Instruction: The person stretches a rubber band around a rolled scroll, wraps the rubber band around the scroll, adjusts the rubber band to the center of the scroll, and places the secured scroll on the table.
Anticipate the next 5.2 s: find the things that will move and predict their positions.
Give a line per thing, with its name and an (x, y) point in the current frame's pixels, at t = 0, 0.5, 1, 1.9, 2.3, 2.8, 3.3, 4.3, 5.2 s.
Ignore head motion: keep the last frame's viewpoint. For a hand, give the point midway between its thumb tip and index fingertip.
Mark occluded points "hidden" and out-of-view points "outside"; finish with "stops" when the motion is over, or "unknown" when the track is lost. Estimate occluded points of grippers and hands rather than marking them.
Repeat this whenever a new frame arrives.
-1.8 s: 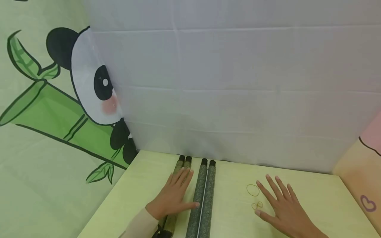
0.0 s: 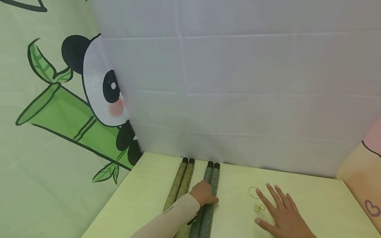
pair of gray-green rolled scrolls: (207, 205) (223, 201) (239, 198) (233, 202) (233, 202) (218, 207) (211, 205) (209, 204) (209, 201)
yellow rubber band: (255, 192) (255, 192) (255, 192) (255, 192) (255, 192) (255, 192) (255, 192) (255, 191) (270, 179)
left hand: (207, 199) (225, 192) (242, 200) (231, 204) (214, 199) (201, 203) (196, 203) (195, 201) (194, 198)
right hand: (250, 204) (252, 197) (251, 196) (241, 207) (242, 208) (237, 200) (252, 188) (253, 187) (272, 166)

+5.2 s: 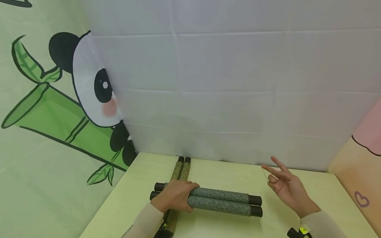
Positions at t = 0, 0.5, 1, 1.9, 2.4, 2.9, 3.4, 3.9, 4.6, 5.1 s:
pair of gray-green rolled scrolls: (207, 199) (207, 198) (204, 193) (206, 194) (208, 189) (212, 192) (219, 195) (211, 187) (201, 179) (203, 177)
yellow rubber band: (267, 176) (271, 178) (264, 185) (251, 199) (249, 188) (253, 186) (257, 189) (247, 180) (237, 182) (243, 175)
left hand: (191, 197) (191, 196) (189, 192) (190, 192) (193, 188) (198, 192) (203, 194) (196, 189) (186, 180) (187, 179)
right hand: (268, 162) (268, 165) (256, 180) (240, 190) (233, 196) (238, 191) (245, 182) (237, 186) (240, 218) (243, 190)

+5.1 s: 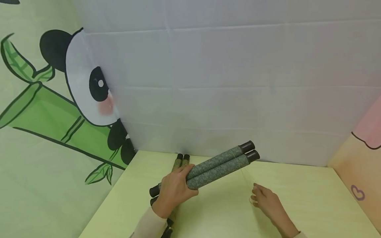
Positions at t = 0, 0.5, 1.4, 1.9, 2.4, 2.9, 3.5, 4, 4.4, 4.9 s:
pair of gray-green rolled scrolls: (206, 173) (210, 163) (219, 172) (214, 180) (212, 184) (213, 189) (212, 184) (214, 181) (217, 190) (218, 190)
yellow rubber band: (248, 169) (247, 153) (258, 150) (252, 161) (254, 168) (253, 183) (251, 178) (252, 173) (256, 185) (257, 186)
left hand: (190, 176) (198, 170) (205, 178) (196, 184) (194, 186) (195, 190) (194, 185) (196, 183) (198, 190) (199, 190)
right hand: (247, 184) (249, 160) (255, 147) (248, 155) (243, 163) (240, 180) (242, 160) (244, 156) (248, 175) (255, 173)

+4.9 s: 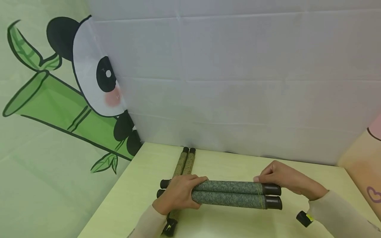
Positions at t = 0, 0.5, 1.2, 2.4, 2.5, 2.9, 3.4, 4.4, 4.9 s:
pair of gray-green rolled scrolls: (220, 193) (219, 190) (215, 188) (222, 192) (222, 191) (225, 194) (227, 196) stops
yellow rubber band: (261, 194) (261, 193) (258, 192) (266, 197) (265, 197) (264, 200) hidden hidden (262, 203)
left hand: (200, 191) (199, 189) (196, 186) (207, 188) (207, 188) (208, 190) (210, 192) (213, 197) (212, 195)
right hand: (260, 180) (253, 181) (248, 190) (255, 198) (258, 200) (256, 202) (247, 200) (241, 202) (252, 204)

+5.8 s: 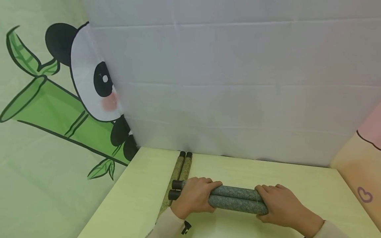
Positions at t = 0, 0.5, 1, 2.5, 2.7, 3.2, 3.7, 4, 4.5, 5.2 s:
pair of gray-green rolled scrolls: (230, 198) (236, 200) (232, 200) (236, 203) (236, 202) (240, 197) (240, 198) (237, 196) (234, 196) (233, 196)
yellow rubber band: hidden hidden (253, 202) hidden hidden hidden hidden (246, 197) (242, 197) (237, 196)
left hand: (214, 196) (218, 198) (215, 198) (219, 201) (218, 200) (224, 195) (223, 196) (221, 195) (217, 195) (217, 195)
right hand: (250, 205) (241, 204) (248, 205) (235, 207) (235, 205) (243, 201) (238, 197) (240, 199) (229, 196) (229, 197)

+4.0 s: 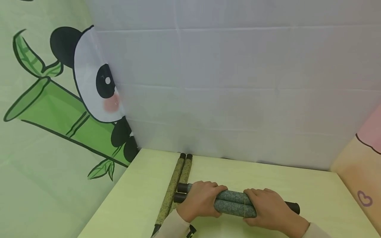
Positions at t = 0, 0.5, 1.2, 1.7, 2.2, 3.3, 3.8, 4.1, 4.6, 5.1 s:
pair of gray-green rolled scrolls: (236, 203) (232, 203) (231, 203) (236, 199) (242, 196) (242, 203) (246, 206) (240, 203) (250, 201) (247, 198)
yellow rubber band: (245, 204) (241, 204) (235, 203) (238, 199) (246, 197) (243, 203) (241, 203) (239, 203) (241, 200) (242, 197)
left hand: (219, 201) (215, 201) (214, 201) (218, 197) (208, 194) (209, 199) (211, 201) (208, 199) (215, 199) (213, 195)
right hand: (238, 206) (227, 203) (227, 204) (232, 201) (239, 199) (236, 206) (226, 204) (236, 205) (233, 203) (239, 200)

